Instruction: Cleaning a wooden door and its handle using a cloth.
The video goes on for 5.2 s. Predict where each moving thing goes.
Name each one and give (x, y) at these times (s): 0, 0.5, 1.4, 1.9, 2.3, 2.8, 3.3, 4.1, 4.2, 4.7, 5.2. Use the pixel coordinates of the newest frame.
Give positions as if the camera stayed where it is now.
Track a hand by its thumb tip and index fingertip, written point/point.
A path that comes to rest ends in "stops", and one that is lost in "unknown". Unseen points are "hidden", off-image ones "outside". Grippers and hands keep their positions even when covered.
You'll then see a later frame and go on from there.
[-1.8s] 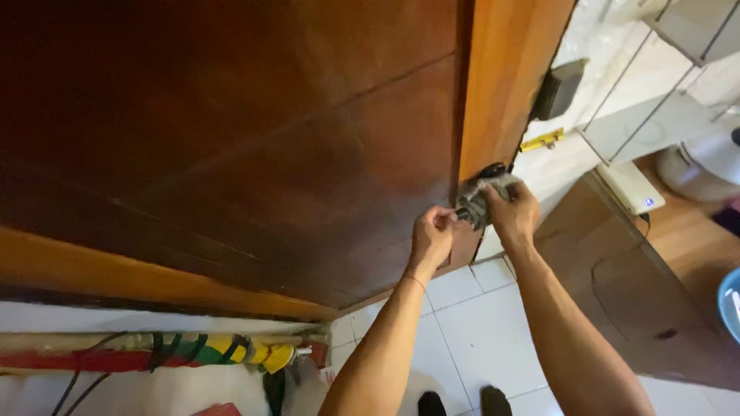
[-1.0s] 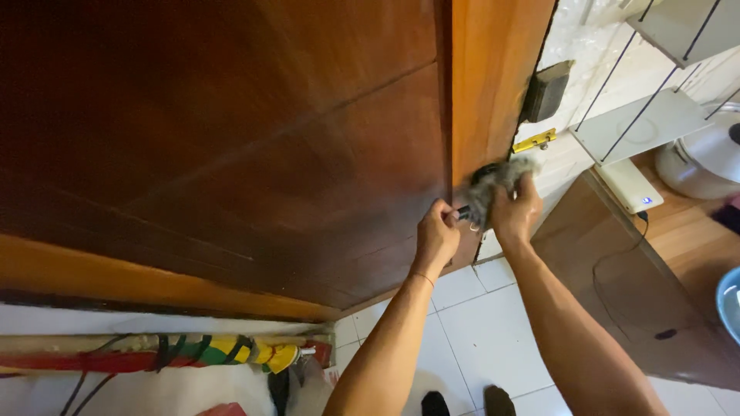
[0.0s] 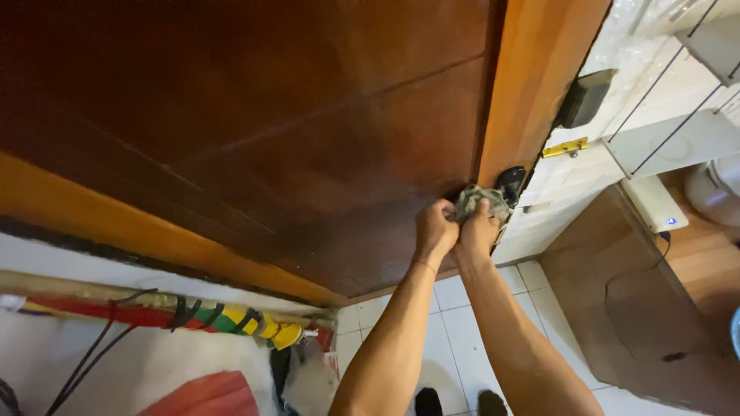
grey cleaning cloth: (480, 202) (482, 199) (509, 176) (507, 193) (514, 196) (517, 178) (522, 160) (504, 203) (489, 207) (473, 207) (510, 204)
left hand: (451, 217)/(454, 208) (429, 234)/(427, 227) (435, 247)/(437, 245) (451, 251)/(452, 250) (467, 220)/(462, 216) (466, 215)/(461, 216) (468, 217)/(461, 219) (467, 217)/(466, 216) (464, 221)/(465, 217) (451, 221)/(452, 213) (430, 240)/(429, 233)
right hand: (492, 198)/(481, 197) (510, 192)/(486, 176) (491, 193)/(511, 172) (527, 170)/(531, 168) (512, 185)/(527, 176) (518, 180)/(521, 161) (518, 175)/(522, 156) (503, 192)/(498, 194) (482, 201)/(480, 198) (474, 205)/(462, 201) (522, 197)/(530, 195)

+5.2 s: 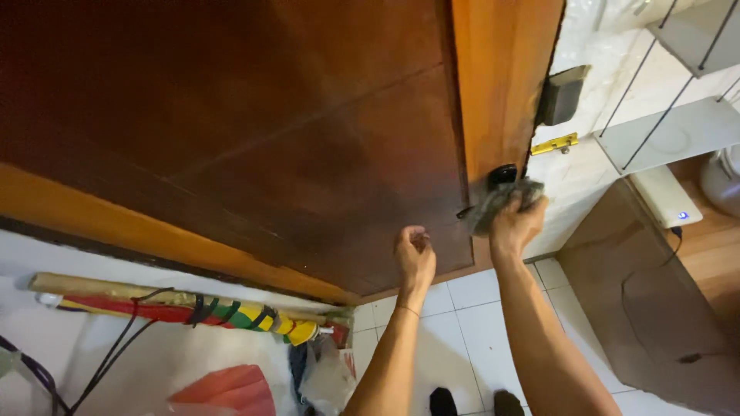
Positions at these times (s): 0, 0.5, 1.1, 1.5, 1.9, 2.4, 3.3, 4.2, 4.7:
grey cleaning cloth: (505, 200) (499, 188) (517, 182) (521, 181) (527, 210) (521, 211) (491, 202) (510, 175) (511, 165)
left hand: (424, 237)/(423, 231) (466, 216)/(460, 207) (508, 191)/(501, 169) (499, 203)/(493, 190) (502, 200)/(497, 196) (500, 200)/(499, 197) (481, 201)/(474, 192) (468, 189)/(476, 189) (483, 183)/(481, 195)
right hand: (516, 193)/(525, 190) (520, 179)/(527, 173) (524, 182)/(520, 185) (529, 175)/(533, 168) (520, 204)/(520, 198) (508, 205)/(508, 202) (450, 222)/(459, 208) (490, 183)/(513, 175) (491, 177)/(512, 156)

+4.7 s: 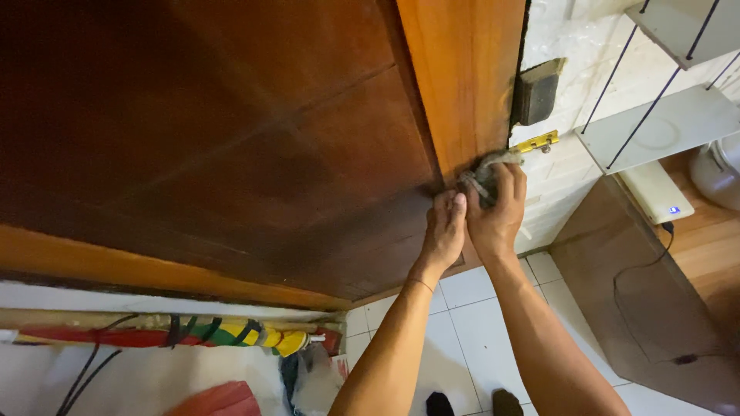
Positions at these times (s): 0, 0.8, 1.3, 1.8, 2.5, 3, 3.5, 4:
grey cleaning cloth: (490, 173) (516, 137) (506, 111) (557, 107) (566, 129) (556, 148) (574, 224) (663, 154)
dark wooden turn latch: (539, 92) (539, 92) (539, 92) (536, 95) (532, 99) (538, 105) stops
grey hanging shelf board: (659, 127) (659, 127) (659, 127) (659, 127) (659, 127) (659, 127) (659, 127) (703, 133)
left hand: (462, 194)/(462, 204) (414, 168)/(420, 163) (422, 171)/(420, 155) (536, 137)/(538, 85) (528, 139)/(538, 91) (531, 154)/(526, 95) (570, 208)/(560, 189) (615, 150)/(637, 142)
right hand: (470, 187)/(491, 164) (430, 158)/(486, 116) (450, 153)/(490, 98) (534, 138)/(549, 117) (539, 139)/(580, 110) (542, 159)/(543, 152) (601, 207)/(606, 202) (647, 175)/(635, 157)

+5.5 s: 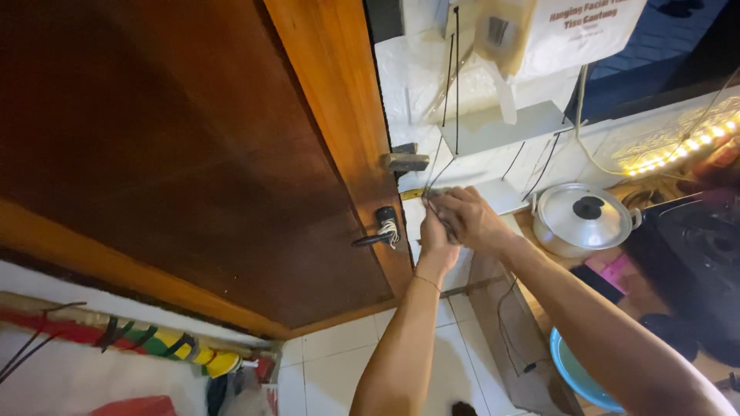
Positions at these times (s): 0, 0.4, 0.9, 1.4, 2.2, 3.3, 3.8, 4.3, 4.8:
grey cleaning cloth: (444, 210) (494, 192) (445, 210) (471, 218) (500, 143) (493, 160) (413, 181) (400, 172) outside
grey hanging shelf board: (491, 198) (464, 204) (491, 191) (449, 199) (479, 222) (479, 222) (479, 222) (479, 222) hidden
grey hanging shelf board: (505, 128) (505, 128) (505, 128) (505, 128) (483, 141) (479, 153) (494, 142) stops
left hand: (431, 198)/(453, 195) (439, 204)/(444, 196) (421, 195)/(448, 190) (422, 197)/(414, 193) (463, 148)/(450, 135) (440, 154)/(441, 137) (398, 168)/(395, 155) (388, 166)/(392, 173) (348, 62)/(333, 9)
right hand: (448, 216)/(435, 200) (486, 182)/(487, 171) (451, 221)/(455, 208) (469, 205)/(470, 205) (500, 122)/(502, 112) (493, 167)/(492, 149) (415, 170)/(417, 158) (405, 170)/(408, 155) outside

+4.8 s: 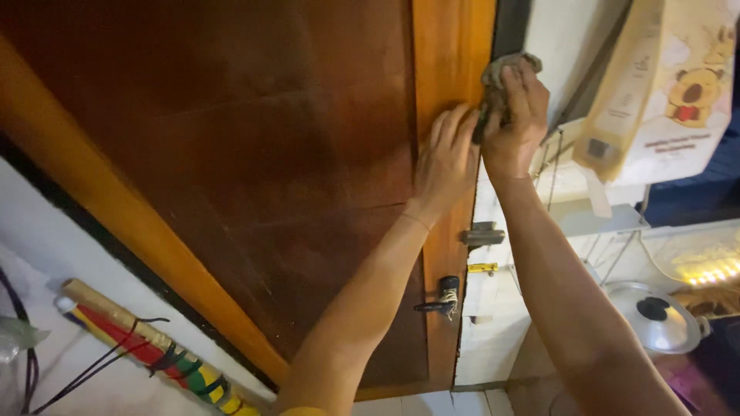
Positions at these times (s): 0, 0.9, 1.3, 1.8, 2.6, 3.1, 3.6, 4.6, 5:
grey cleaning cloth: (504, 87) outside outside (492, 19) (465, 52) (443, 22) outside outside outside
left hand: (472, 145)/(475, 110) (469, 34)/outside (478, 11)/outside outside outside (360, 25)/outside (364, 34)/outside (360, 34)/outside outside
right hand: (493, 104)/(500, 75) (515, 11)/outside (508, 7)/outside (502, 26)/outside (468, 73)/(456, 30) (413, 50)/outside outside outside outside

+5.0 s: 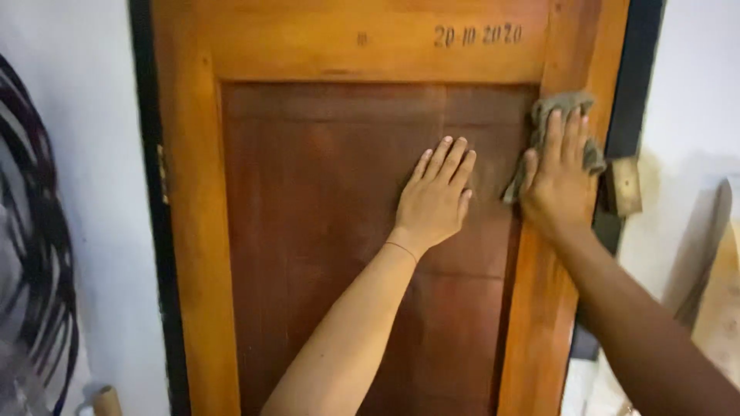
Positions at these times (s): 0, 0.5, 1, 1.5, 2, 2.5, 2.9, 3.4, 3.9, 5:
grey cleaning cloth: (560, 136) (518, 18) (438, 20) (394, 35) (391, 34) (390, 5) (551, 9) (361, 64) (316, 58) (236, 51)
left hand: (469, 192)/(471, 150) (417, 138)/(413, 97) (394, 133)/(373, 87) (378, 136)/(360, 88) (333, 132)/(321, 85) (346, 133)/(318, 83) (355, 133)/(325, 84) (339, 130)/(319, 87) (261, 114)/(247, 84) (211, 104)/(174, 66)
right hand: (529, 152)/(554, 111) (475, 42)/outside (411, 51)/outside (379, 62)/(386, 5) (393, 45)/outside (346, 20)/outside (537, 42)/(566, 20) (343, 91)/(329, 57) (297, 68)/(292, 25) (222, 60)/(218, 7)

